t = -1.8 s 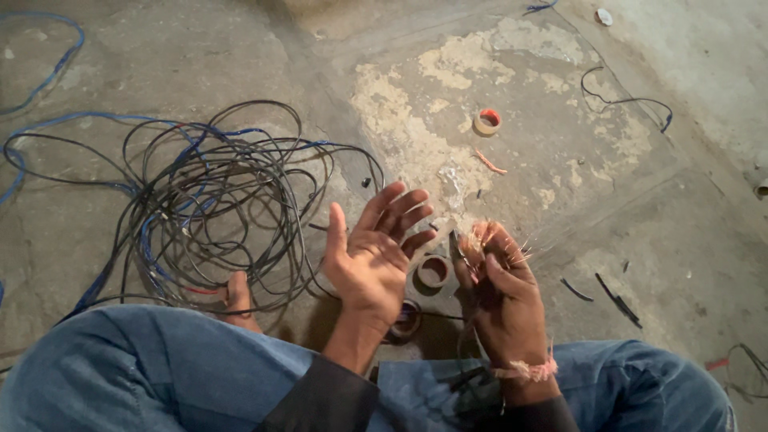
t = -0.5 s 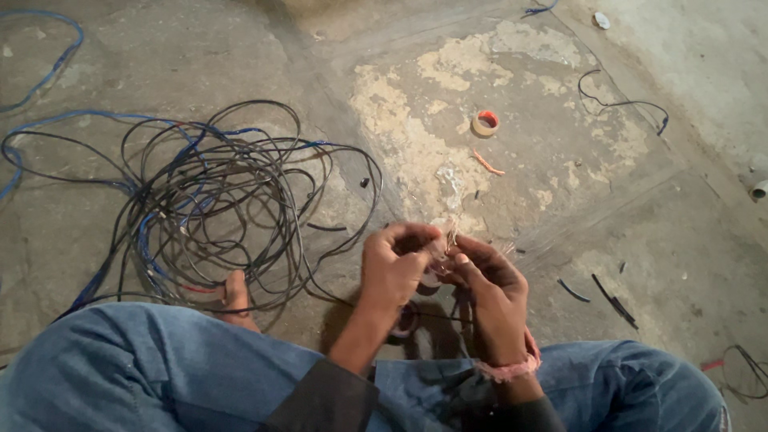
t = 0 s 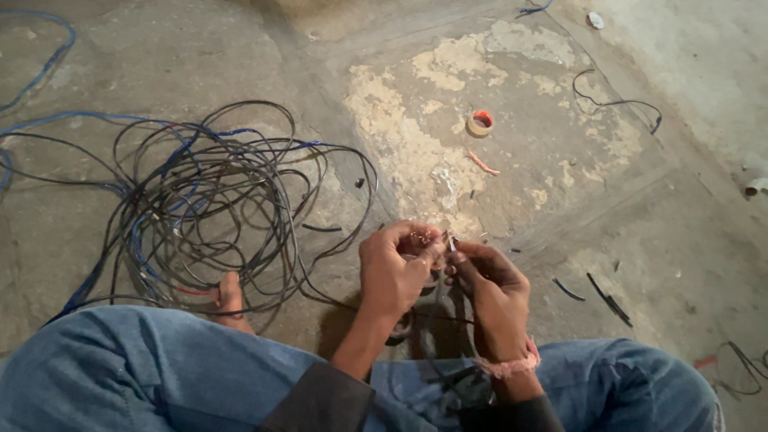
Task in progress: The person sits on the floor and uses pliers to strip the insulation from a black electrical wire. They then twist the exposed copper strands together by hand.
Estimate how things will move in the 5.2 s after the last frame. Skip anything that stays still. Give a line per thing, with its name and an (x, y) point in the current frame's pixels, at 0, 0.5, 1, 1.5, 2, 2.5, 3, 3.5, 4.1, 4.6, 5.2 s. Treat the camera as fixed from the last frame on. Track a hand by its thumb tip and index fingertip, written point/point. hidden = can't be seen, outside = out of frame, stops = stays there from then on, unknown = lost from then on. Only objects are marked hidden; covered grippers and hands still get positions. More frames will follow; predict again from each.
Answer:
black wire with exposed copper strands: (442, 278) (444, 284) (440, 287) (437, 289) (439, 324) (439, 357) (438, 400) (392, 412) (389, 392) (411, 383) (407, 385)
left hand: (438, 244)/(437, 235) (446, 253)/(440, 237) (442, 242)/(445, 246) (430, 249)/(433, 255) (433, 283)/(433, 277) (414, 271)/(427, 279) (407, 348)/(409, 367) (403, 376)/(396, 361) (399, 365)/(397, 357) (410, 354)/(401, 350) (408, 354)/(402, 349)
right hand: (460, 259)/(458, 248) (464, 256)/(460, 247) (453, 258)/(453, 245) (478, 255)/(453, 243) (443, 298)/(445, 284) (486, 315)/(492, 287) (460, 379)/(456, 362) (438, 389)/(437, 363) (429, 376)/(425, 361) (432, 360)/(426, 351) (435, 364)/(434, 357)

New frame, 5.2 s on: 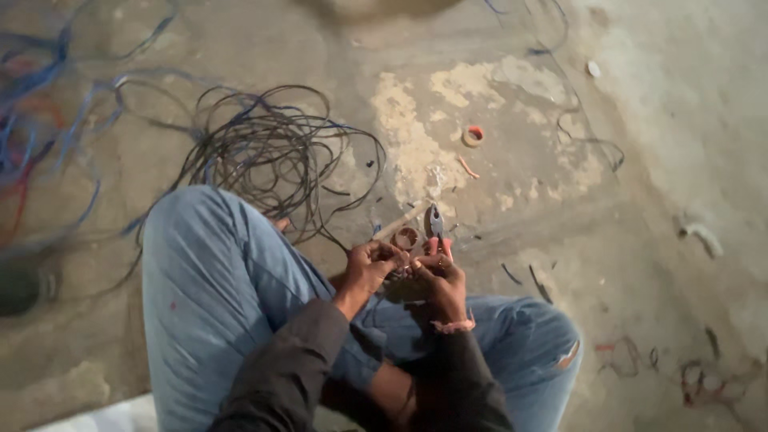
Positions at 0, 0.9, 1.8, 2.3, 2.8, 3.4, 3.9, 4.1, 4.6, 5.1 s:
black wire with exposed copper strands: (401, 274) (396, 283) (392, 288) (394, 286) (394, 279) (391, 279) (386, 283) (388, 281) (396, 269) (398, 220)
left hand: (405, 256)/(402, 255) (402, 265)/(399, 266) (398, 268)/(396, 267) (401, 265)/(401, 264) (399, 264)/(400, 260) (397, 263)/(397, 257) (390, 261)/(391, 253) (391, 262)/(391, 253) (400, 255)/(400, 249) (412, 195)/(414, 191)
right hand: (419, 264)/(419, 262) (422, 267)/(420, 265) (420, 276)/(418, 272) (418, 271)/(414, 271) (416, 271)/(414, 264) (414, 276)/(418, 265) (414, 274)/(417, 266) (413, 275)/(418, 266) (415, 259)/(417, 254) (428, 203)/(429, 197)

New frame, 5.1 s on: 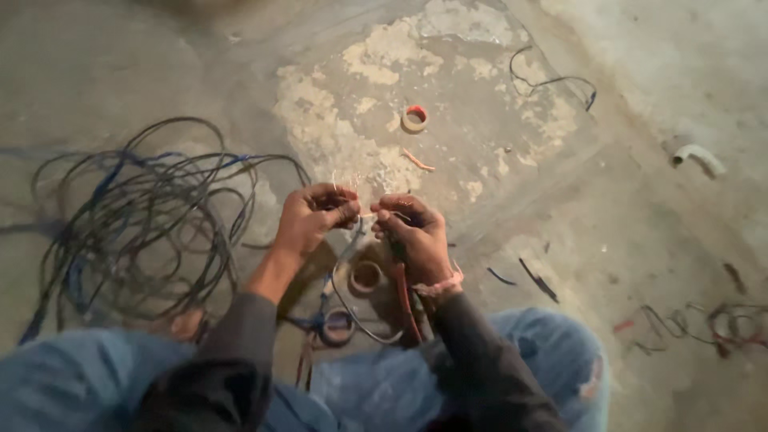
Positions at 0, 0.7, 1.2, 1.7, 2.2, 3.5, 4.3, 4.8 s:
black wire with exposed copper strands: (348, 250) (367, 223) (357, 214) (363, 207) (373, 213) (354, 213) (362, 220) (350, 215)
left hand: (355, 205)/(355, 197) (360, 186)/(355, 183) (350, 174)/(344, 171) (357, 169)/(351, 166) (367, 172)/(362, 167) (361, 170)/(362, 166) (377, 182)/(374, 179) (360, 164)/(361, 165)
right hand: (381, 210)/(379, 199) (390, 185)/(396, 168) (406, 177)/(403, 163) (423, 167)/(423, 153) (406, 165)/(402, 165) (392, 188)/(385, 194) (399, 165)/(395, 167) (384, 187)/(379, 188)

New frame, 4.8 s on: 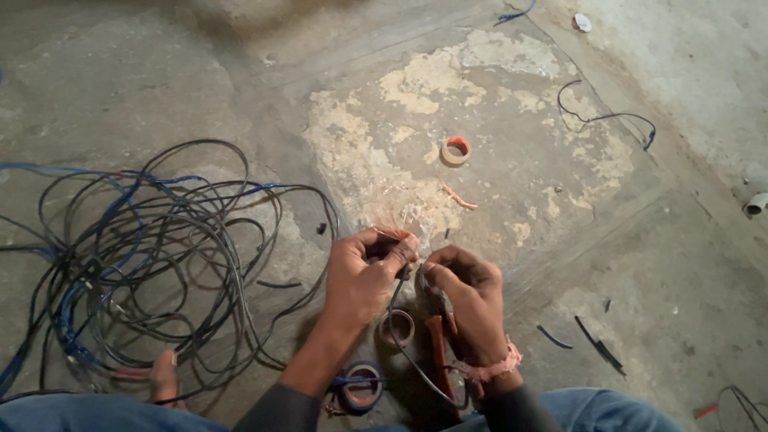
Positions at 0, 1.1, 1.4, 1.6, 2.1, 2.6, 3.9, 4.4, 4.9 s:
left hand: (414, 241)/(413, 241) (425, 261)/(424, 257) (415, 245)/(415, 244) (409, 240)/(412, 237) (423, 256)/(422, 257) (425, 259)/(424, 256) (406, 239)/(408, 239) (422, 256)/(424, 254) (414, 244)/(418, 245)
right hand: (434, 267)/(428, 266) (450, 247)/(443, 247) (441, 256)/(436, 254) (430, 263)/(426, 259) (451, 248)/(443, 241) (451, 248)/(444, 243) (426, 260)/(420, 258) (439, 248)/(432, 248) (433, 251)/(427, 251)

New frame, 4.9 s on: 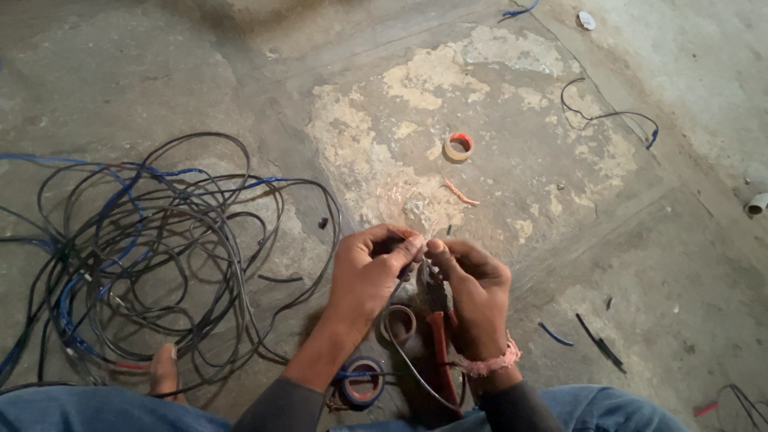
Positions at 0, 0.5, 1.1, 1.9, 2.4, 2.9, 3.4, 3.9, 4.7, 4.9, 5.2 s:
right hand: (437, 248)/(431, 248) (449, 246)/(435, 243) (453, 242)/(447, 240) (434, 254)/(429, 254) (452, 243)/(447, 241) (436, 254)/(431, 253) (445, 245)/(441, 242) (440, 253)/(436, 249) (444, 249)/(435, 249) (447, 245)/(440, 244) (443, 252)/(437, 251)

